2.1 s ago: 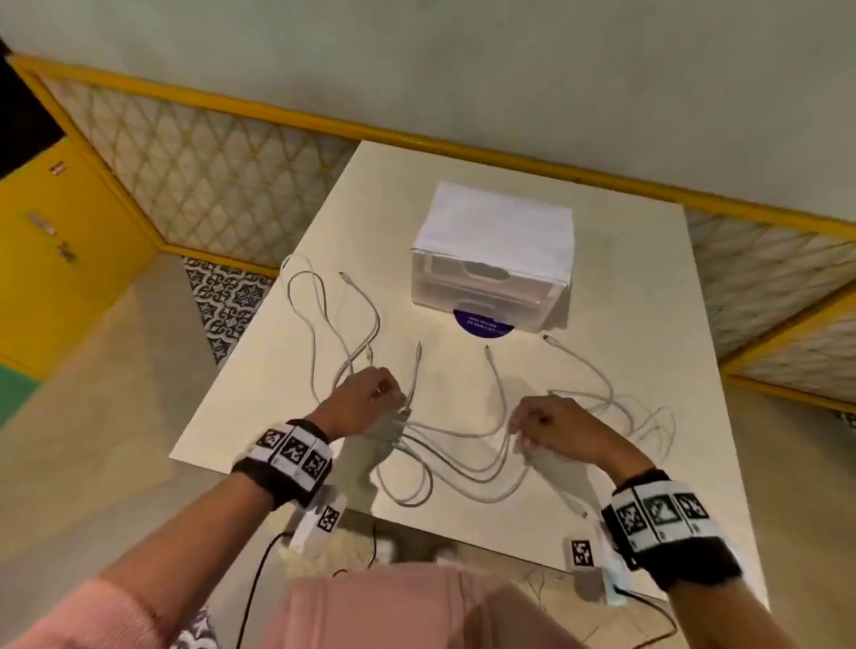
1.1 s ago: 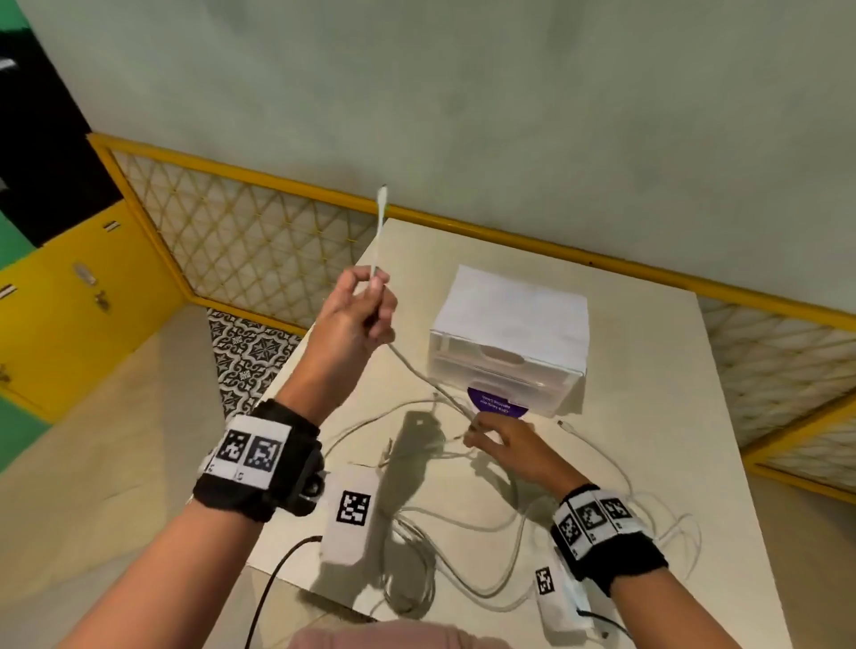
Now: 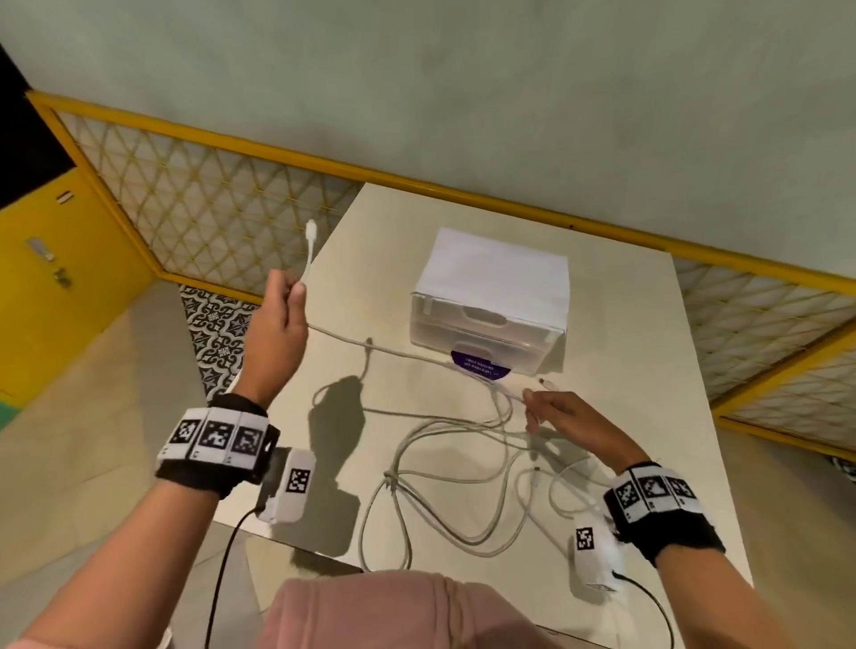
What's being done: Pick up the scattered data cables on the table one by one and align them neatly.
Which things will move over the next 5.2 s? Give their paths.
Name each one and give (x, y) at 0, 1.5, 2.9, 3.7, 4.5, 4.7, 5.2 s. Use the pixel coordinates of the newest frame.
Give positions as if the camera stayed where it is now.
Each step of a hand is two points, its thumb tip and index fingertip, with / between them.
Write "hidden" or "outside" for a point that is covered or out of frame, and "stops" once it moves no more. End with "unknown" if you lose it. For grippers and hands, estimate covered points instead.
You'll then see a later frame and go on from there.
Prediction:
bunch of white data cables: (448, 448) (472, 442) (489, 464) (473, 468) (465, 456) (460, 458) (446, 467)
left hand: (305, 284)/(305, 292) (350, 329)/(343, 335) (387, 384)/(378, 387) (400, 391)/(411, 382) (430, 337)/(447, 348) (430, 334)/(453, 346) (384, 351)/(393, 372)
right hand: (522, 390)/(532, 428) (538, 340)/(539, 356) (609, 417)/(602, 465) (526, 405)/(519, 398) (481, 363)/(472, 351) (457, 381)/(453, 370) (509, 434)/(513, 419)

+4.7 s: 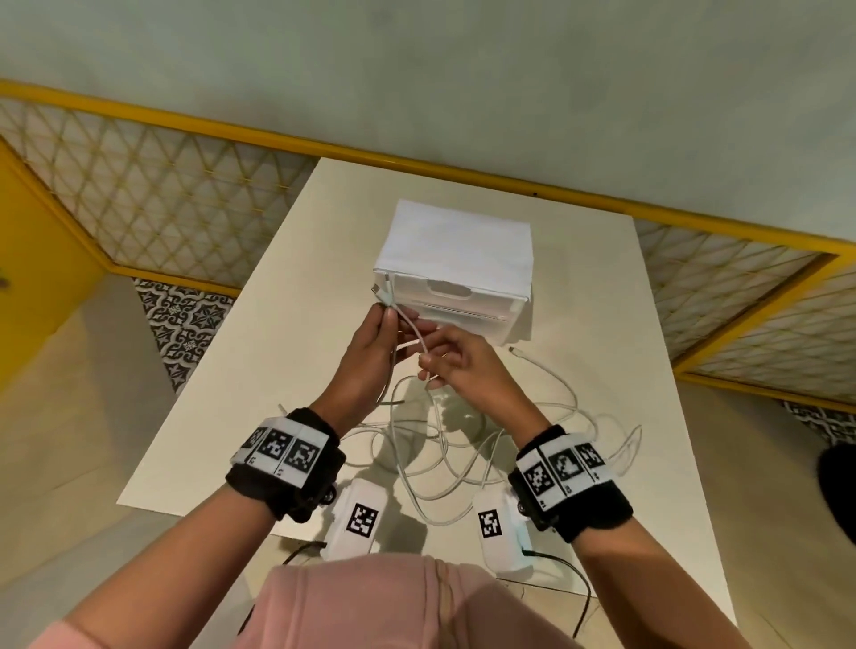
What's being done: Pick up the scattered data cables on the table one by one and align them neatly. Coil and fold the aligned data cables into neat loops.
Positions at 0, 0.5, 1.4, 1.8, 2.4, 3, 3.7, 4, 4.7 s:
bunch of white data cables: (428, 431) (418, 441) (415, 407) (394, 362) (381, 360) (452, 408) (442, 387) (451, 397) (453, 407)
left hand: (390, 309)/(414, 320) (343, 330)/(353, 351) (415, 280)/(439, 296) (346, 202)/(366, 219) (302, 183)/(326, 195) (422, 359)/(413, 312) (383, 277)/(375, 297) (381, 318)/(374, 325) (314, 287)/(324, 315)
right hand: (421, 355)/(417, 345) (480, 404)/(484, 389) (412, 340)/(429, 309) (353, 389)/(346, 390) (343, 392)/(358, 391) (429, 350)/(435, 365) (475, 330)/(478, 314) (482, 359)/(480, 369) (591, 400)/(581, 409)

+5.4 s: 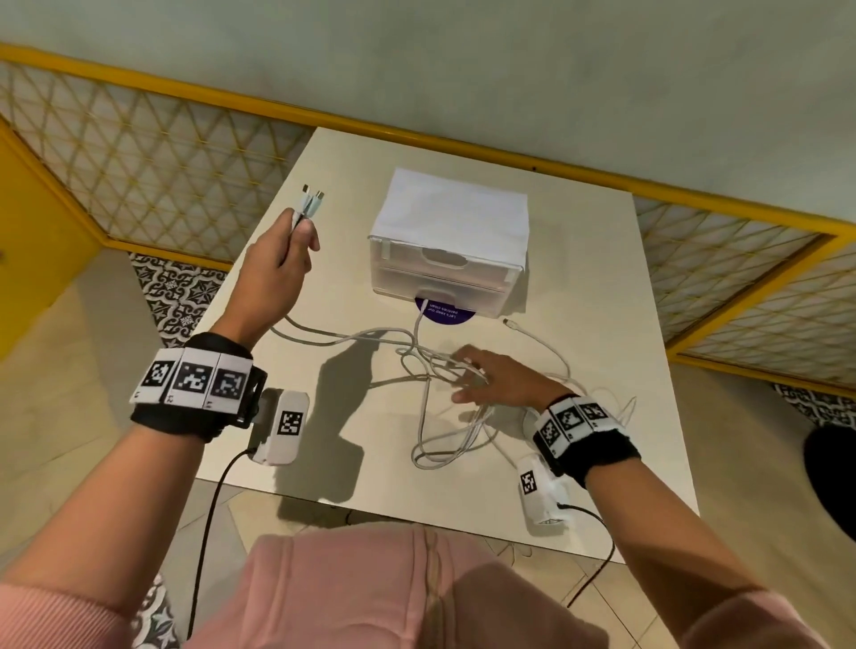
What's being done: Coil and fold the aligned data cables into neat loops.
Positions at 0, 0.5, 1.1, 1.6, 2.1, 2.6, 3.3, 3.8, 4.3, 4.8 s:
bunch of white data cables: (425, 364) (424, 367) (432, 395) (433, 387) (423, 379) (451, 335) (434, 285) (430, 355) (434, 275) (409, 310)
left hand: (308, 221)/(314, 249) (230, 184)/(244, 214) (378, 262)/(395, 284) (411, 269)/(415, 293) (403, 221)/(422, 251) (369, 234)/(367, 245) (307, 215)/(311, 236) (366, 239)/(388, 265) (389, 217)/(383, 251) (337, 178)/(336, 222)
right hand: (452, 392)/(452, 372) (524, 358)/(521, 346) (467, 355)/(444, 349) (460, 288)/(447, 278) (400, 342)/(393, 313) (469, 344)/(483, 360) (514, 357)/(522, 374) (473, 317)/(475, 342) (486, 357)/(499, 359) (538, 365)/(540, 352)

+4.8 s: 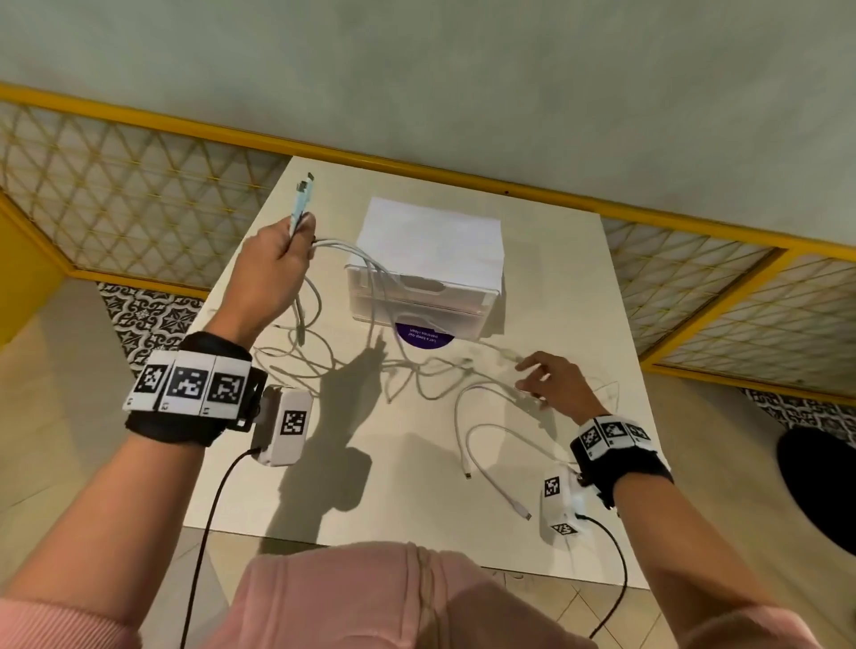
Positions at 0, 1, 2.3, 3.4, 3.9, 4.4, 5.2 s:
bunch of white data cables: (388, 341) (404, 431) (431, 394) (429, 384) (415, 348) (429, 354) (426, 296)
left hand: (312, 214)/(311, 257) (369, 286)/(371, 321) (410, 304)/(416, 324) (432, 301)/(442, 330) (334, 193)/(352, 229) (428, 378)/(429, 353) (340, 231)/(338, 249)
right hand: (518, 387)/(520, 373) (462, 431)/(457, 425) (478, 307)/(462, 299) (429, 278)/(419, 261) (400, 369)/(410, 388) (424, 355)/(454, 372) (538, 385)/(530, 384)

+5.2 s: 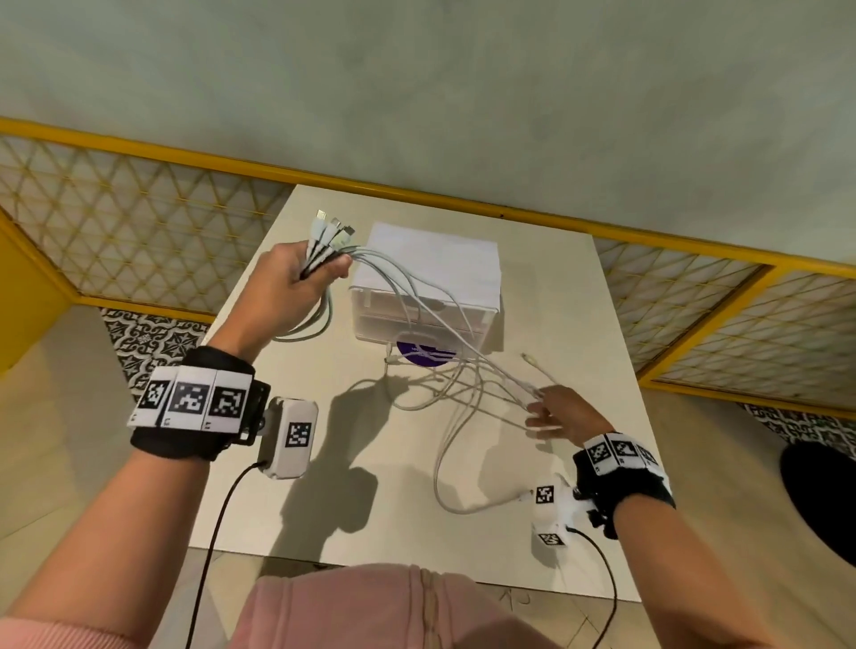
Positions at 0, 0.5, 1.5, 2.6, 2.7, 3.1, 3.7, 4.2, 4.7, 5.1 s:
bunch of white data cables: (428, 314) (431, 334) (420, 326) (431, 349) (429, 348) (411, 339) (456, 339) (460, 324) (444, 423) (432, 407)
left hand: (348, 254)/(346, 271) (367, 272)/(364, 289) (333, 294)/(314, 309) (385, 290)/(361, 324) (370, 291)/(342, 323) (323, 274)/(300, 306) (458, 294)/(432, 326) (415, 306)/(408, 334) (423, 298)/(408, 335) (432, 317)/(430, 340)
right hand: (538, 399)/(530, 398) (512, 419)/(500, 407) (450, 363)/(469, 380) (520, 347)/(513, 372) (516, 336)/(527, 375) (542, 382)/(558, 407) (441, 361)/(440, 321) (546, 329)/(564, 342) (497, 400)/(490, 369) (434, 302)/(420, 286)

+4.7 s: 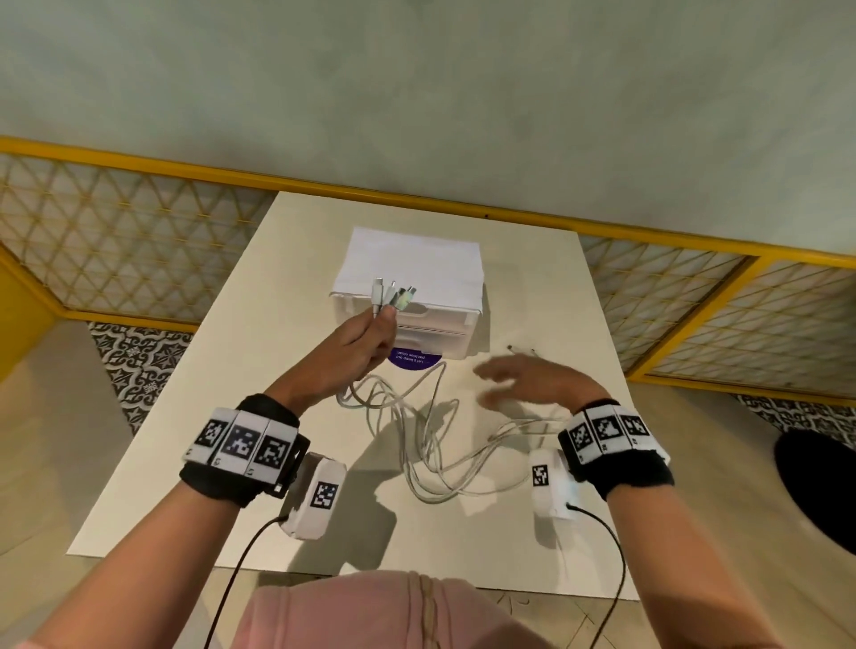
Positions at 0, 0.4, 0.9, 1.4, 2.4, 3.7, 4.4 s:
bunch of white data cables: (421, 428) (409, 413) (408, 397) (398, 316) (414, 301) (403, 366) (413, 367)
left hand: (396, 303)/(383, 341) (407, 322)/(404, 345) (378, 258)/(383, 289) (298, 310)/(299, 311) (358, 300)/(372, 327) (412, 330)/(414, 361) (430, 352)/(447, 368)
right hand: (479, 402)/(473, 371) (408, 307)/(395, 291) (388, 311)/(371, 320) (408, 312)/(411, 340) (425, 319)/(411, 340) (412, 302)/(386, 275) (429, 296)/(413, 303)

